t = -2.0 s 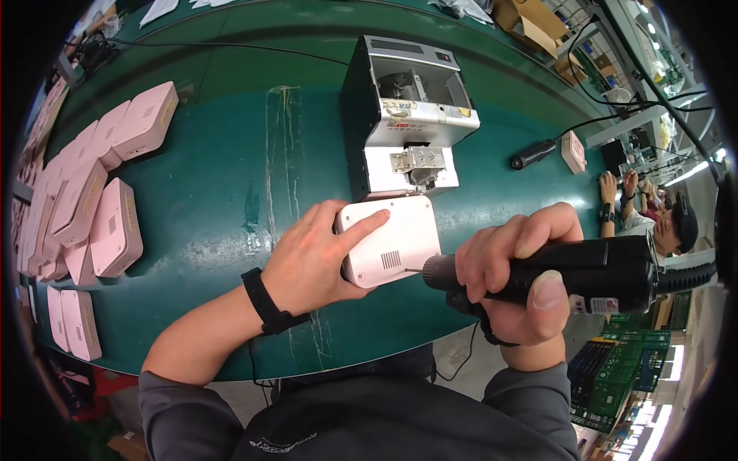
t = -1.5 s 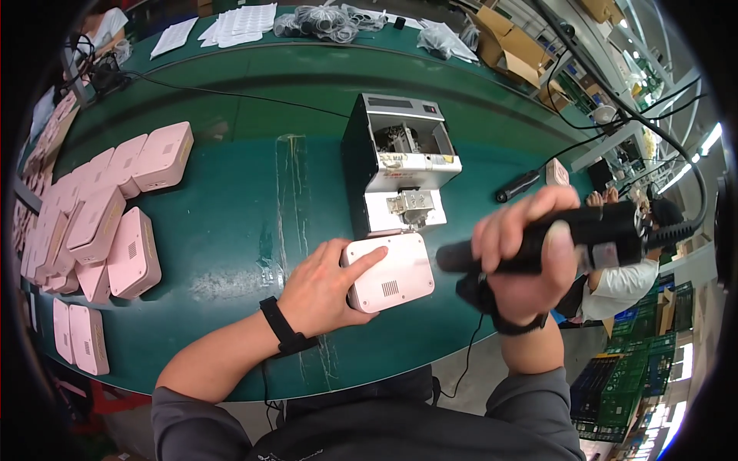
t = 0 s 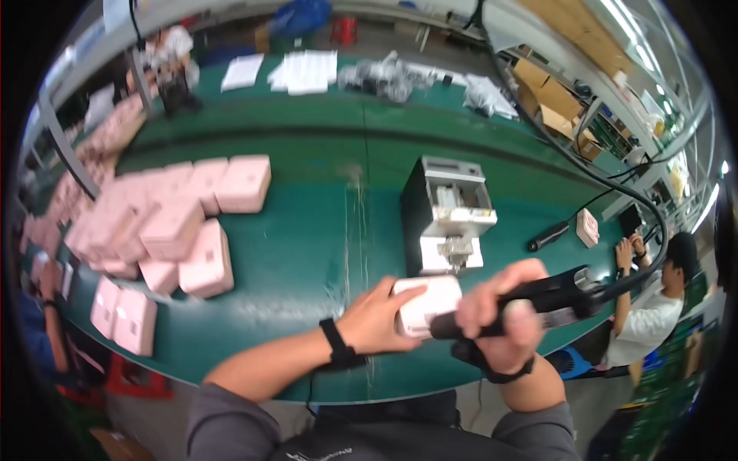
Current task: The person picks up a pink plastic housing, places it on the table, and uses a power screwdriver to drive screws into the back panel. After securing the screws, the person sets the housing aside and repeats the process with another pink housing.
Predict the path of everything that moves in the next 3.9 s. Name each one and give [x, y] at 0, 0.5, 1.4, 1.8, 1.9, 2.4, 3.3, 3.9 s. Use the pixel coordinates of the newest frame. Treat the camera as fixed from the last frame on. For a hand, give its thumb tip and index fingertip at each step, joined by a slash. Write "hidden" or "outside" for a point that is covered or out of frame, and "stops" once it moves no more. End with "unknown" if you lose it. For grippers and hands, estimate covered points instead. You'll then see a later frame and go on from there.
black power screwdriver: [521, 309] [547, 334] [544, 317] [546, 349] [545, 351] [551, 350] stops
pink plastic housing: [428, 305] [343, 283] [427, 145] stops
pink plastic housing: [173, 227] [173, 227] [173, 224] [187, 231] [207, 253] [433, 332] [454, 338] [448, 333]
left hand: [412, 343]/[421, 291] [296, 279]/[328, 303] [183, 244]/[152, 212] [193, 267]/[173, 228] [210, 295]/[191, 250] [393, 369]/[424, 327] [441, 362]/[475, 323] [443, 358]/[468, 318]
right hand: [532, 312]/[518, 287] [548, 319]/[549, 314] [548, 303]/[548, 299] [549, 335]/[549, 329] [545, 340]/[547, 333] [554, 332]/[554, 327] [546, 340]/[550, 330] [551, 343]/[554, 331]

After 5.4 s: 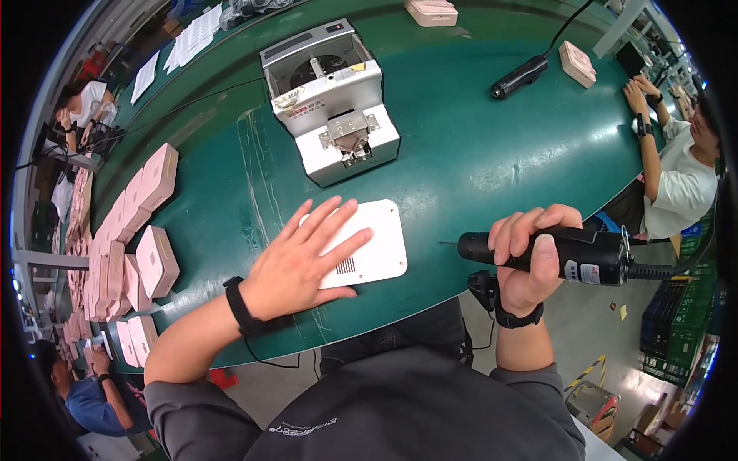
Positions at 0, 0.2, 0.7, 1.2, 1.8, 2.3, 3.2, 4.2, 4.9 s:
black power screwdriver: [544, 252] [538, 243] [342, 277] [355, 303] [541, 218] [513, 178] [397, 66] [439, 88] [371, 79]
pink plastic housing: [360, 243] [334, 240] [334, 240] [334, 240] [353, 238] [371, 222] stops
left hand: [353, 294]/[365, 223] [350, 268]/[355, 203] [274, 112]/[278, 73] [252, 159]/[303, 127] [335, 286]/[325, 219] [348, 279]/[354, 209] [354, 274]/[358, 205] [357, 274]/[359, 204] [361, 268]/[357, 200]
right hand: [544, 239]/[544, 218] [534, 225]/[537, 203] [290, 311]/[311, 244] [302, 324]/[322, 267] [487, 212]/[509, 177] [466, 163]/[483, 170] [358, 13]/[364, 31] [415, 60]/[422, 64] [336, 43]/[342, 47]

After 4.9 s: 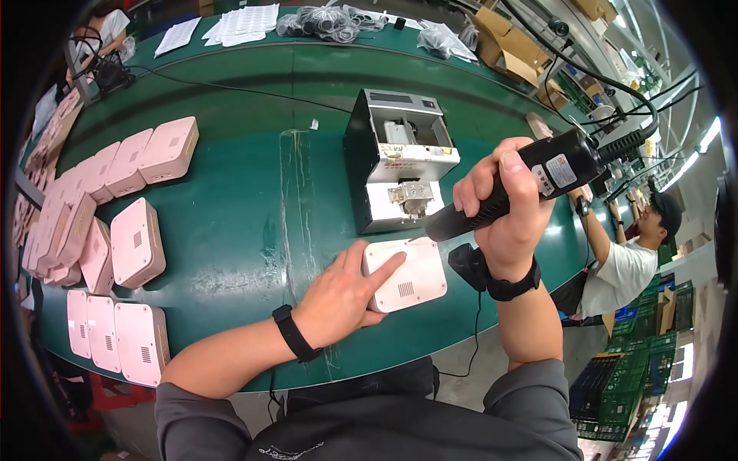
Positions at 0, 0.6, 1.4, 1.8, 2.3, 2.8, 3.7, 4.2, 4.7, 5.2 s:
black power screwdriver: [515, 188] [532, 180] [505, 198] [504, 199] [506, 161] [482, 214] [532, 182] [550, 234] [540, 258] [542, 230]
left hand: [378, 315]/[401, 255] [376, 318]/[403, 258] [375, 319]/[402, 259] [376, 319]/[402, 257] [376, 317]/[402, 257] [378, 313]/[402, 256] [370, 309]/[396, 250] stops
right hand: [510, 156]/[498, 154] [537, 143]/[521, 144] [505, 168]/[491, 172] [498, 172]/[487, 175] [504, 126]/[491, 129] [503, 175]/[467, 165] [540, 143]/[519, 140] [562, 199]/[540, 191] [552, 238]/[535, 230] [542, 208]/[532, 200]

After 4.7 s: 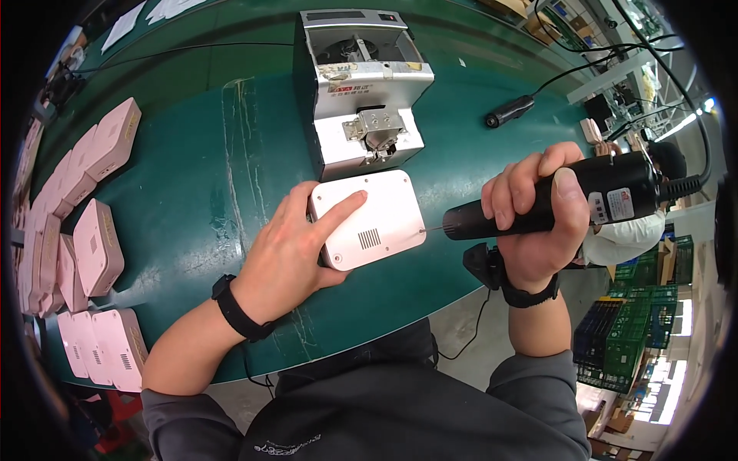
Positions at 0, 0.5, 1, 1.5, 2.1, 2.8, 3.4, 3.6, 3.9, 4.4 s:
black power screwdriver: [553, 202] [558, 160] [531, 112] [556, 240] [527, 222] [546, 178] [457, 305] [439, 313] [472, 280] [541, 192]
pink plastic housing: [368, 219] [357, 221] [348, 229] [359, 231] [354, 225] [335, 232] [331, 235] [326, 235] [338, 237] [318, 291]
left hand: [335, 271]/[363, 198] [339, 268]/[361, 197] [341, 270]/[362, 197] [341, 268]/[363, 197] [340, 268]/[362, 195] [342, 270]/[359, 198] [345, 270]/[365, 196] [343, 268]/[362, 197] [346, 266]/[364, 197] [275, 255]/[300, 246]
right hand: [569, 174]/[543, 161] [557, 128]/[538, 116] [515, 63]/[500, 67] [556, 230]/[533, 193] [508, 207]/[498, 181] [570, 119]/[530, 107] [435, 343]/[440, 234] [403, 351]/[426, 244] [440, 303]/[441, 220] [536, 163]/[535, 159]

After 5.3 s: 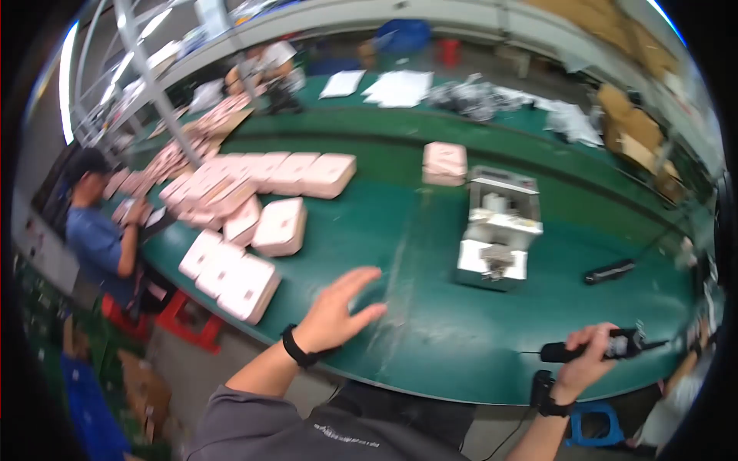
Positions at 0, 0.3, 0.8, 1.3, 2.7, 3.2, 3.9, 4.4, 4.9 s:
black power screwdriver: [590, 347] [588, 351] [585, 352] [575, 244] [562, 285] [569, 230] [538, 260] [539, 253] [545, 234]
pink plastic housing: [248, 288] [253, 289] [441, 323] [462, 319] stops
left hand: [385, 320]/[382, 285] [269, 318]/[254, 287] [414, 355]/[449, 326] [436, 350]/[467, 306] [434, 352]/[466, 310] unknown
right hand: [604, 327]/[601, 323] [600, 329]/[598, 326] [594, 331]/[595, 329] [571, 215]/[574, 211] [550, 264]/[553, 266] [552, 202]/[551, 208] [524, 238]/[525, 241] [527, 229]/[528, 236] [532, 207]/[533, 208]

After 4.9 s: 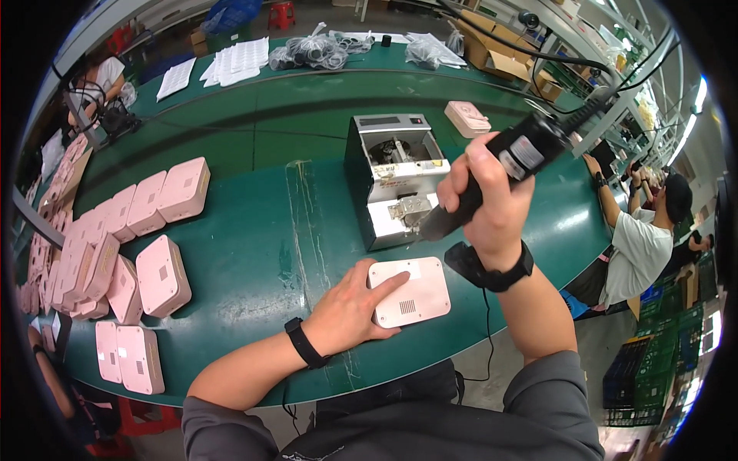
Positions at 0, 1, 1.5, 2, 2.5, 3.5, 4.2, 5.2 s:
black power screwdriver: [494, 176] [468, 220] [442, 222] [493, 156] [527, 227] [512, 168] [505, 257] [481, 260]
pink plastic housing: [409, 292] [406, 295] [405, 295] [389, 274] stops
left hand: [394, 328]/[406, 275] [395, 328]/[407, 277] [394, 329]/[409, 275] [371, 314]/[384, 258] stops
right hand: [471, 149]/[469, 150] [411, 218]/[421, 203] [387, 223]/[400, 212] [466, 131]/[465, 136] [504, 207]/[500, 204] [489, 142]/[487, 137] [484, 250]/[476, 231] [464, 252]/[464, 234]

